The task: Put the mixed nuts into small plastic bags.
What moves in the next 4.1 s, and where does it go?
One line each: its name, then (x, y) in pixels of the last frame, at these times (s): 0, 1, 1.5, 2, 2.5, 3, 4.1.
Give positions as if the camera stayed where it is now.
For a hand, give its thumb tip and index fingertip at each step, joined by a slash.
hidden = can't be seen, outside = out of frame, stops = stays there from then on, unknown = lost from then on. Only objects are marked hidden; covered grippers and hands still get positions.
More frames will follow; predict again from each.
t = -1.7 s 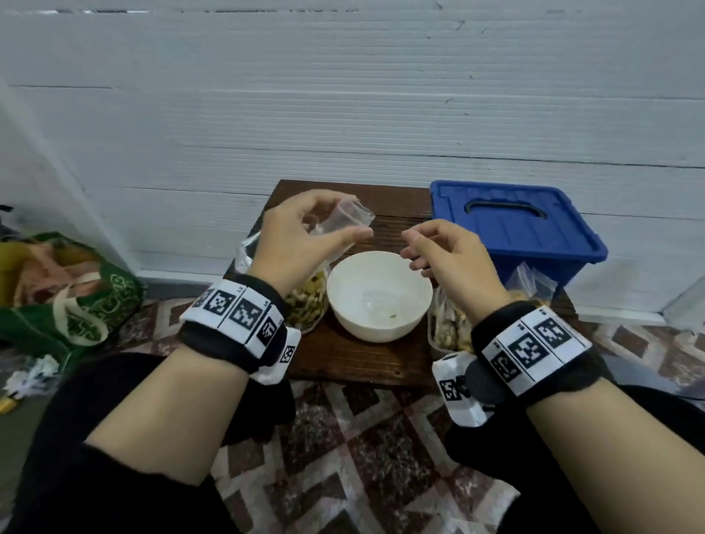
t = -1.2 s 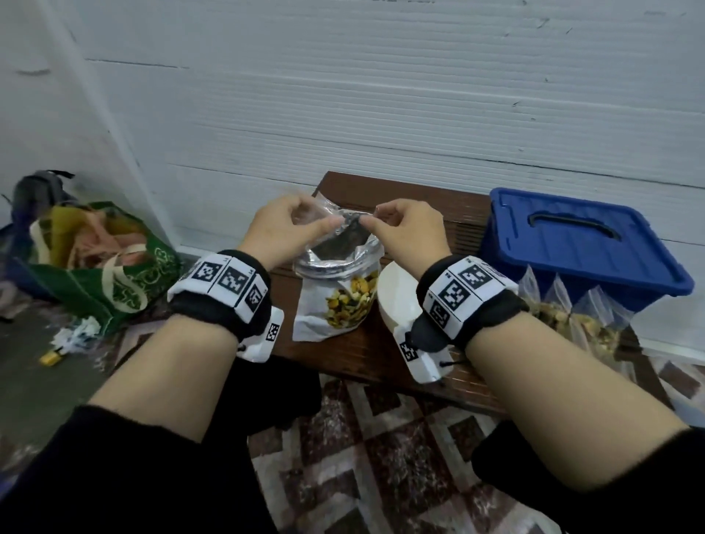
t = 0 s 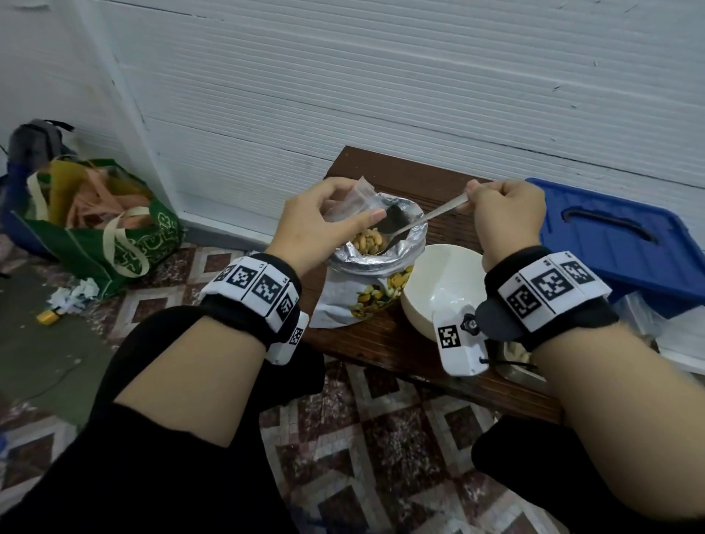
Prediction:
small clear plastic bag: (352, 206) (356, 204) (346, 180) (338, 204) (340, 206) (329, 198) (336, 179)
metal spoon: (413, 224) (426, 176) (428, 120) (392, 225) (405, 220) (434, 195) (450, 126)
left hand: (381, 215)/(367, 199) (386, 225)/(375, 192) (372, 189)/(355, 183) (366, 223)/(359, 210) (368, 221)/(360, 207) (359, 212)/(348, 195) (363, 189)/(351, 186)
right hand: (469, 184)/(458, 203) (486, 132)/(481, 151) (491, 60)/(501, 75) (384, 209)/(397, 219) (423, 186)/(429, 203) (493, 150)/(486, 169) (526, 74)/(530, 89)

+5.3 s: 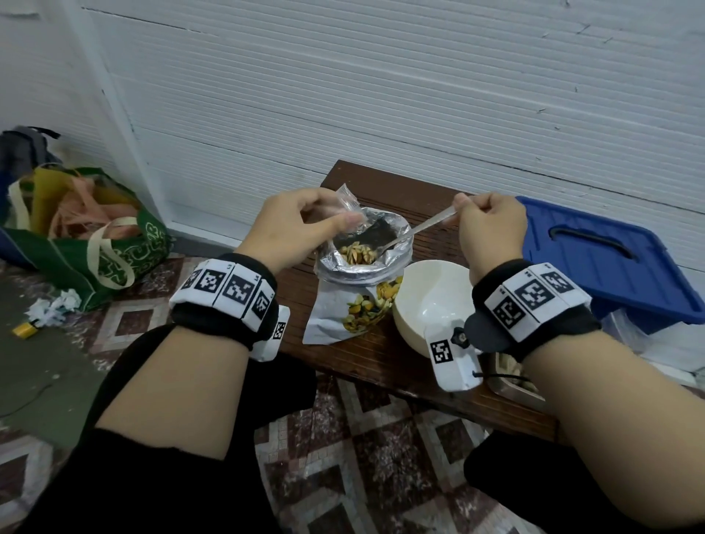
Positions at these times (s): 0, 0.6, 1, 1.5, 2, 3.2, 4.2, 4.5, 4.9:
small clear plastic bag: (335, 208) (339, 214) (344, 207) (319, 197) (329, 198) (583, 326) (542, 348) (543, 356) (543, 356)
metal spoon: (408, 235) (428, 189) (398, 162) (412, 212) hidden hidden hidden hidden hidden
left hand: (364, 219)/(348, 209) (369, 232)/(354, 210) (377, 220)/(361, 203) (333, 180)/(321, 170) (354, 198)/(337, 180) (564, 350)/(559, 296) (537, 369)/(527, 336) (517, 349)/(506, 323) (461, 340)/(451, 301)
right hand: (460, 195)/(450, 212) (495, 140)/(489, 155) (440, 109)/(448, 124) (457, 159)/(460, 179) (395, 221)/(409, 233) (591, 287)/(598, 318) (595, 295)/(595, 316) (599, 292)/(596, 310) (595, 295)/(590, 311)

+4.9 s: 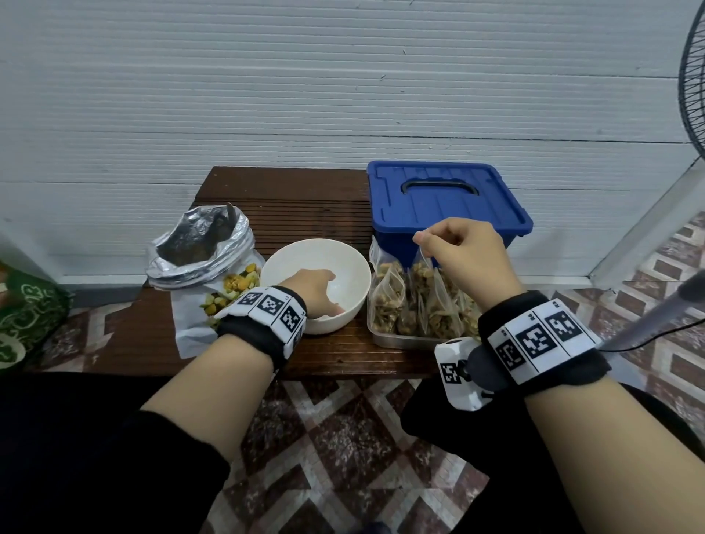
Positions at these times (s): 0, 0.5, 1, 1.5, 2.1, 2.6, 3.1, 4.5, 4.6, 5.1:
small clear plastic bag: hidden hidden hidden (332, 242) (329, 233) (315, 208) (344, 232) (328, 226) (326, 228) (336, 238)
left hand: (342, 307)/(331, 273) (335, 310)/(330, 282) (330, 299)/(339, 267) (335, 265)/(341, 227) (323, 240)/(323, 238) (312, 221)/(299, 213) (348, 288)/(352, 208) (336, 241)/(330, 220) (333, 236)/(329, 217) (334, 242)/(343, 220)
right hand: (415, 231)/(416, 247) (411, 234)/(413, 248) (393, 234)/(400, 250) (343, 229)/(356, 244) (332, 226)/(343, 214) (346, 218)/(351, 230) (345, 228)/(359, 241) (343, 234)/(363, 247) (343, 227)/(361, 245) (348, 229)/(360, 247)

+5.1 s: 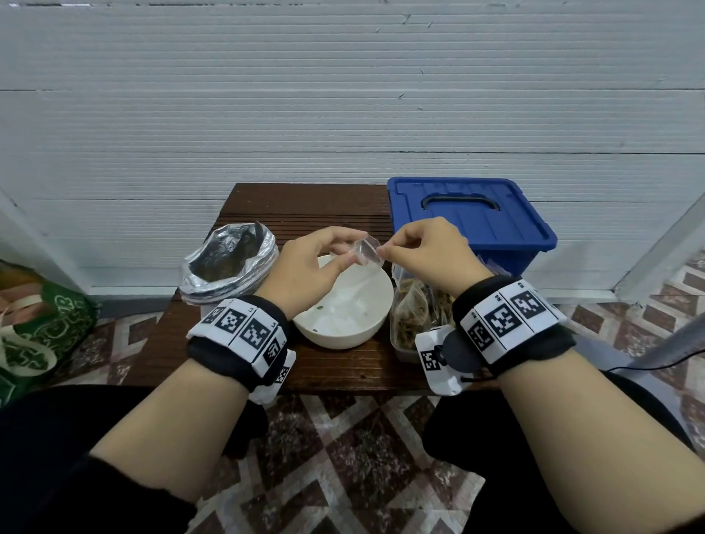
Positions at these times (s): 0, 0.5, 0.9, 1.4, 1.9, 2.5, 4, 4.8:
small clear plastic bag: (361, 254) (359, 255) (335, 236) (178, 189) (193, 239) (203, 249) (194, 237) (185, 240)
left hand: (359, 258)/(369, 237) (389, 274)/(373, 237) (353, 246)/(343, 223) (209, 201)/(195, 170) (222, 250)/(213, 222) (229, 256)/(223, 229) (221, 248)/(209, 230) (203, 238)/(199, 238)
right hand: (374, 246)/(384, 263) (370, 240)/(384, 256) (373, 209)/(374, 230) (268, 228)/(275, 230) (239, 240)/(249, 249) (247, 243)/(258, 264) (238, 129)/(234, 146) (237, 247)/(249, 257)

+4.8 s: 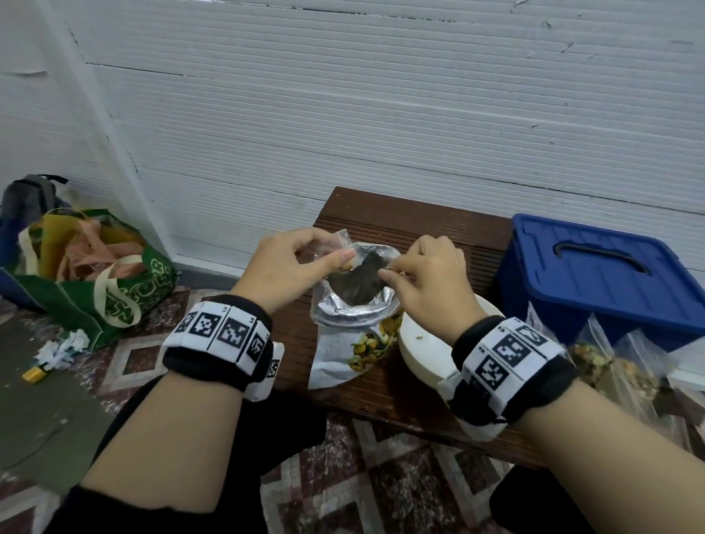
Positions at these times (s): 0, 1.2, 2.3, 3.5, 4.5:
metal spoon: hidden (412, 259) (418, 185) (393, 265) (406, 215)
left hand: (353, 256)/(346, 253) (351, 264)/(344, 255) (365, 255)/(354, 244) (363, 265)/(351, 254) (366, 266)/(358, 238)
right hand: (378, 269)/(383, 280) (463, 207)/(453, 229) (480, 128)/(463, 146) (430, 219)/(418, 243) (464, 162)/(444, 190)

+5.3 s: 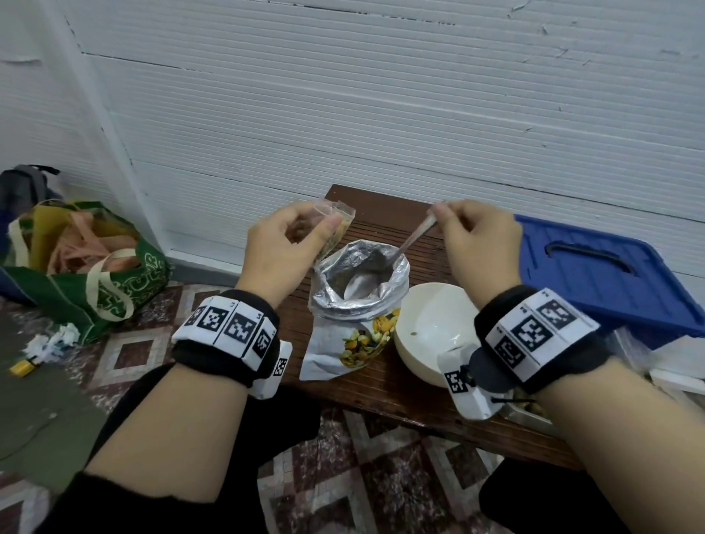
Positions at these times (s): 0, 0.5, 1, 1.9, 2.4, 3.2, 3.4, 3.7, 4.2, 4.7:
small clear plastic bag: (332, 228) (335, 231) (332, 226) (484, 253) (579, 341) (547, 360) (542, 365) (543, 364) (522, 372) (522, 372)
left hand: (337, 219)/(333, 213) (343, 226)/(339, 223) (335, 218)/(333, 212) (506, 260)/(505, 240) (633, 343)/(625, 323) (601, 362)/(591, 328) (592, 365)/(567, 361) (600, 367)/(577, 337) (457, 334)/(451, 312) (462, 372)/(459, 327)
right hand: (436, 204)/(427, 221) (383, 251)/(393, 261) (382, 232)/(393, 253) (531, 226)/(523, 254) (618, 307)/(629, 323) (640, 305)/(621, 324) (640, 302)/(621, 321) (630, 297)/(610, 313) (601, 282)/(581, 296) (576, 278)/(558, 294)

